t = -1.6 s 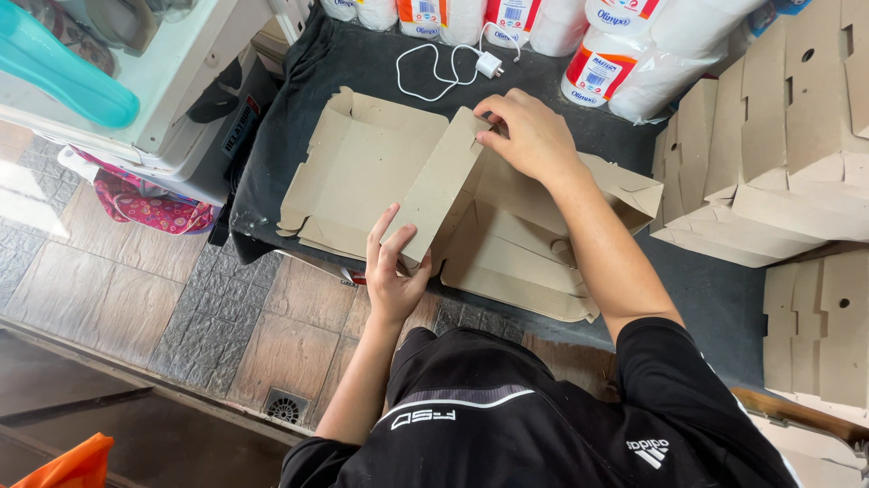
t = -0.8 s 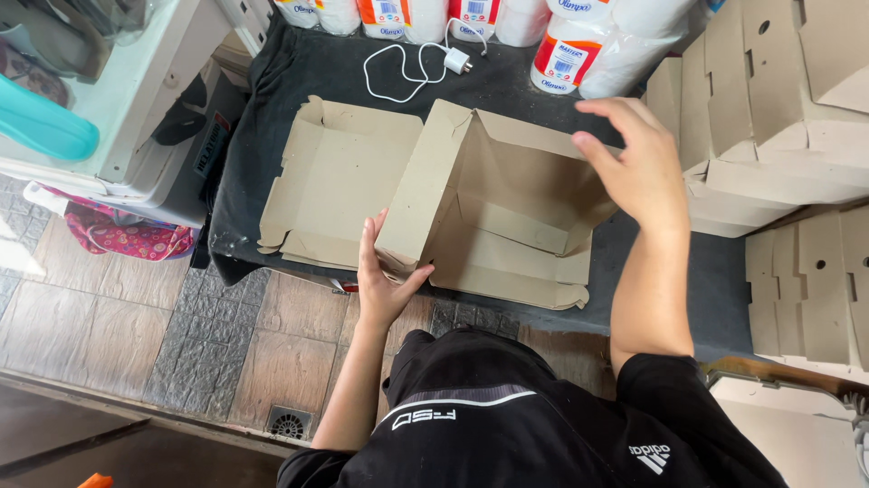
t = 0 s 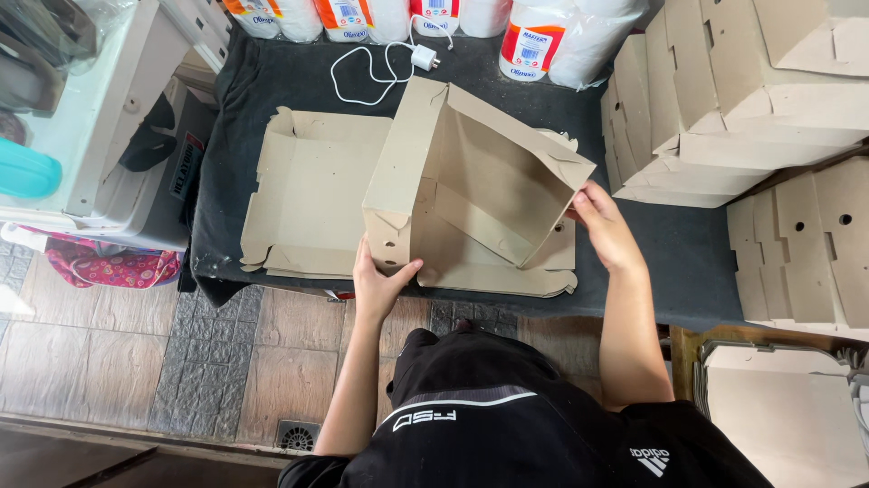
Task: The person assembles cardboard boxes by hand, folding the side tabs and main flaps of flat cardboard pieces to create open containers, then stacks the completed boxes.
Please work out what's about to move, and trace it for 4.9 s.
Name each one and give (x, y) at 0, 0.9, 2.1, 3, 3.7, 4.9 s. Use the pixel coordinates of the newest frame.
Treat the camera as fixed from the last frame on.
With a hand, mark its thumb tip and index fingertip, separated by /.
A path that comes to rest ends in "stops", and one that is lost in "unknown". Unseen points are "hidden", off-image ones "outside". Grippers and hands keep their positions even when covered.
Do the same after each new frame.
brown cardboard pizza box: (468, 176) (463, 174) (443, 176) (452, 211) (500, 213) outside
left hand: (423, 264)/(375, 225) (438, 252)/(417, 214) (455, 272)/(408, 233) (384, 225)/(375, 207) (421, 314)/(408, 224) (781, 150)/(770, 5)
right hand: (576, 193)/(566, 175) (498, 242)/(500, 190) (451, 265)/(456, 208) (544, 257)/(569, 236) (597, 286)/(608, 260) outside

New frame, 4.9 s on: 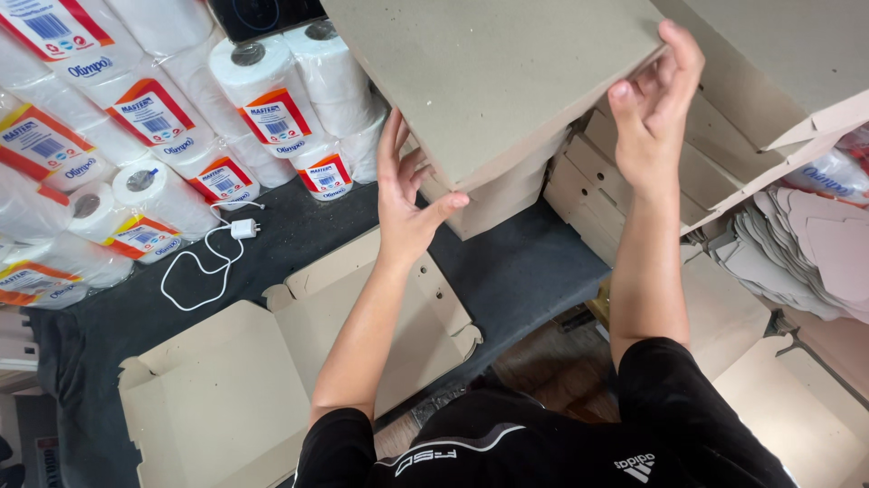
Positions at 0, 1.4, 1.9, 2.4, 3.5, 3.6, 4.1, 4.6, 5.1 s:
brown cardboard pizza box: (496, 75) (534, 55) hidden hidden hidden hidden hidden hidden hidden
brown cardboard pizza box: (285, 373) (285, 373) (285, 373) (285, 373) (299, 341) (299, 343) (296, 347) stops
left hand: (465, 196)/(395, 111) (422, 202)/(407, 167) (382, 309)/(380, 285) (398, 389)/(395, 363) (422, 355)/(424, 342) (430, 350)/(431, 340) (422, 348)/(424, 338) (437, 347)/(431, 312) (426, 318)/(423, 305)
right hand: (619, 79)/(662, 31) (525, 126)/(538, 85) (445, 252)/(444, 222) (440, 315)/(439, 291) (466, 319)/(466, 302) (463, 319)/(463, 303) (434, 327)/(427, 300) (440, 344)/(430, 318) (450, 348)/(444, 337)

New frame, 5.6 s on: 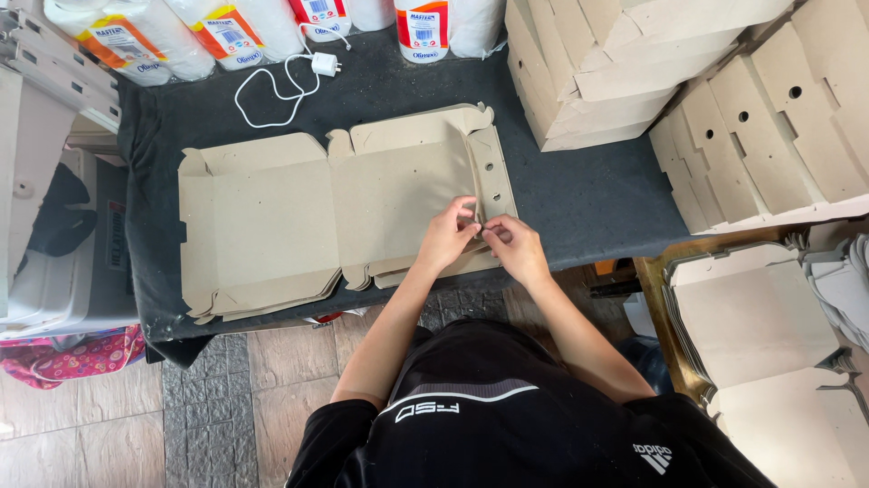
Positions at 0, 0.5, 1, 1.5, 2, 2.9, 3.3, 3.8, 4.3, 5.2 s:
brown cardboard pizza box: (335, 211) (336, 211) (334, 219) (329, 231) (327, 234) (327, 229) (327, 221) (340, 198) stops
left hand: (479, 227)/(475, 199) (487, 241)/(482, 210) (466, 256)/(474, 244) (450, 278)/(457, 267) (451, 277)/(458, 267) (405, 298)/(408, 284) (385, 261)/(389, 256) (411, 226)/(419, 217) (389, 278)/(388, 275) (363, 236)/(369, 233)
right hand: (487, 233)/(487, 227) (483, 225)/(484, 216) (504, 170)/(492, 173) (469, 130)/(463, 128) (461, 146)/(454, 136) (444, 160)/(441, 142) (512, 129)/(503, 120) (451, 220)/(451, 203) (452, 185)/(448, 195) (439, 192)/(440, 198)

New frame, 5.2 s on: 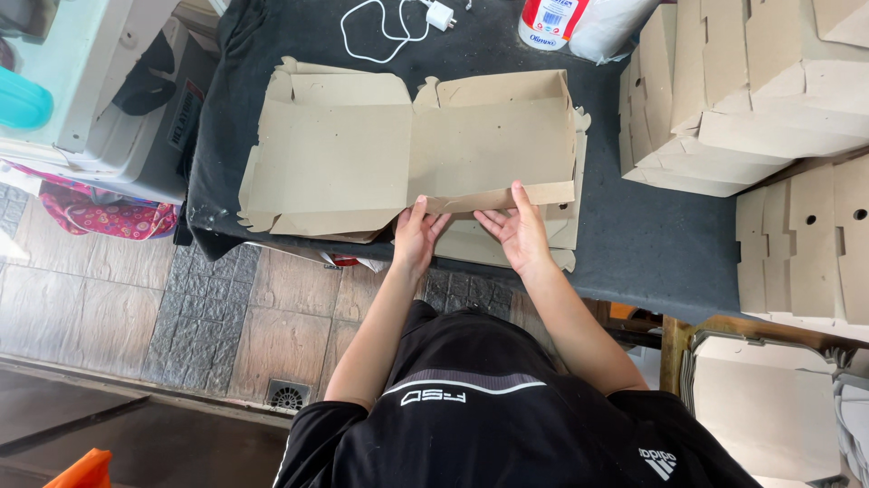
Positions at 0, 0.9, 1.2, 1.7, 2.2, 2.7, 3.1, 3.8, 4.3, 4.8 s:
brown cardboard pizza box: (410, 152) (424, 137) (408, 131) (417, 141) (452, 161) (460, 169) (458, 179) (473, 179) stops
left hand: (420, 198)/(425, 197) (437, 205)/(423, 197) (406, 188)/(402, 194) (375, 183)/(376, 198) (389, 190)/(390, 197) (406, 188)/(409, 193) (410, 190)/(396, 165) (343, 108)/(375, 75) (352, 88)/(365, 66) (372, 80)/(366, 50)
right hand: (516, 181)/(511, 187) (510, 188)/(504, 193) (502, 227)/(507, 207) (599, 160)/(590, 149) (533, 146)/(528, 139) (524, 189)/(527, 169) (524, 205)/(524, 175) (628, 83)/(592, 49) (645, 75)/(602, 28) (596, 89)/(584, 45)

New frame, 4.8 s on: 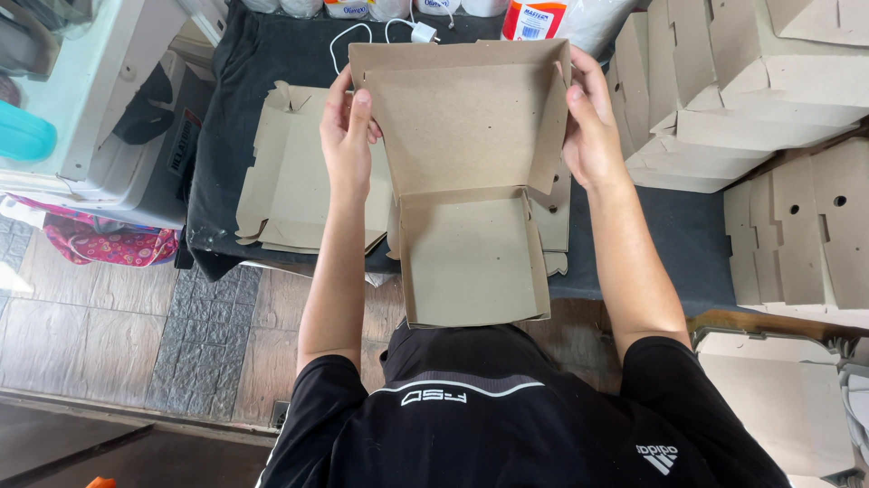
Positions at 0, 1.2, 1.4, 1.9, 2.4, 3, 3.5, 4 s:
left hand: (361, 94)/(355, 67) (371, 103)/(382, 66) (372, 106)/(379, 68) (385, 119)/(392, 80) (394, 126)/(399, 86) (403, 131)/(404, 87) (398, 124)/(404, 95) (401, 131)/(404, 105)
right hand: (573, 90)/(561, 50) (576, 116)/(575, 64) (577, 114)/(569, 72) (569, 109)/(575, 73) (580, 96)/(583, 67) (592, 98)/(585, 69) (581, 103)/(580, 66) (582, 104)/(582, 62)

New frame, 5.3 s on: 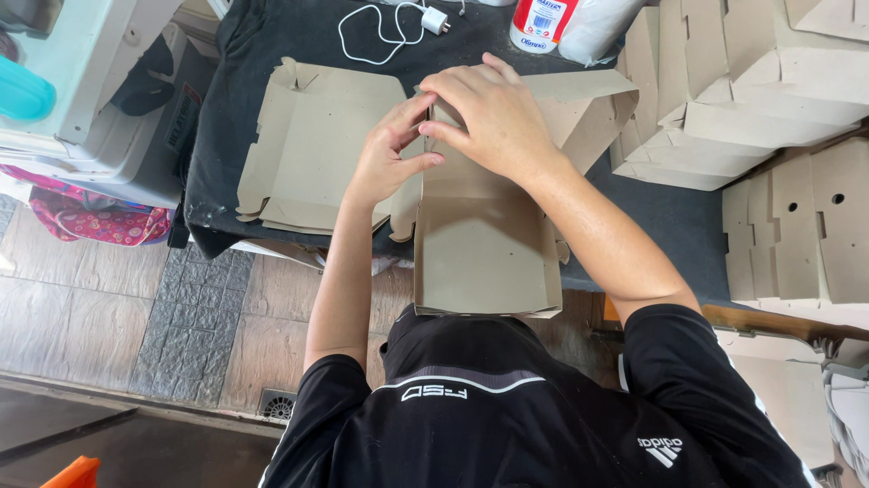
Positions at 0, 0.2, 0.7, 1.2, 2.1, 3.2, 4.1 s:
brown cardboard pizza box: (492, 194) (493, 193) (500, 184) (510, 182) (502, 183) stops
left hand: (444, 157)/(434, 96) (429, 145)/(425, 90) (420, 125)/(423, 80) (435, 116)/(413, 92) (599, 146)/(604, 124) (582, 149)/(571, 139) (437, 150)/(390, 106)
right hand: (421, 125)/(428, 90) (436, 111)/(440, 68) (613, 90)/(615, 58) (631, 109)/(620, 83) (628, 108)/(617, 88) (589, 129)/(601, 87) (600, 129)/(610, 84)

